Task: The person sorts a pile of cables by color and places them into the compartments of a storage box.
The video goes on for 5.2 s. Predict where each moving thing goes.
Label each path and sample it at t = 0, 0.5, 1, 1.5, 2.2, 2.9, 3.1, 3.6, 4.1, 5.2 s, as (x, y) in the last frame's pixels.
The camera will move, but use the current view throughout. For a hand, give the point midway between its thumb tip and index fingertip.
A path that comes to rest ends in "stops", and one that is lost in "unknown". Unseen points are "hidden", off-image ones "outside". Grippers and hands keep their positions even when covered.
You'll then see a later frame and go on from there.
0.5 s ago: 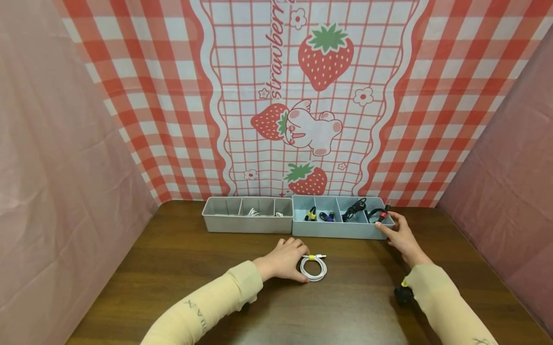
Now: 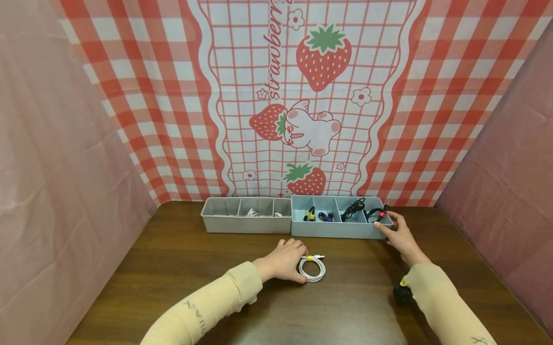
coiled white cable with yellow tie: (312, 268) (309, 269) (307, 268) (301, 265) (297, 263) (291, 255) (290, 253) (287, 245) (281, 233) (264, 207)
left hand: (312, 268) (309, 268) (308, 267) (303, 264) (300, 261) (292, 253) (292, 251) (288, 242) (284, 232) (266, 206)

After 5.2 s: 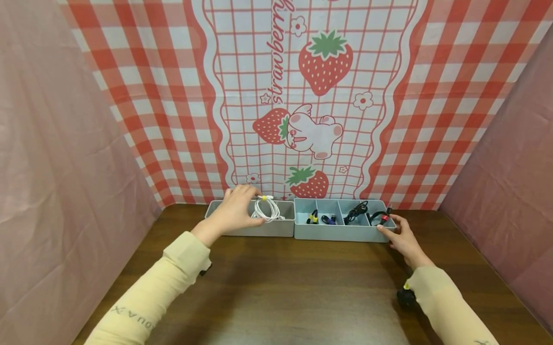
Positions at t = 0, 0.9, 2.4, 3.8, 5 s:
coiled white cable with yellow tie: (267, 209) (245, 195) (229, 207) (224, 209) (223, 208)
left hand: (269, 208) (248, 196) (232, 205) (227, 209) (226, 207)

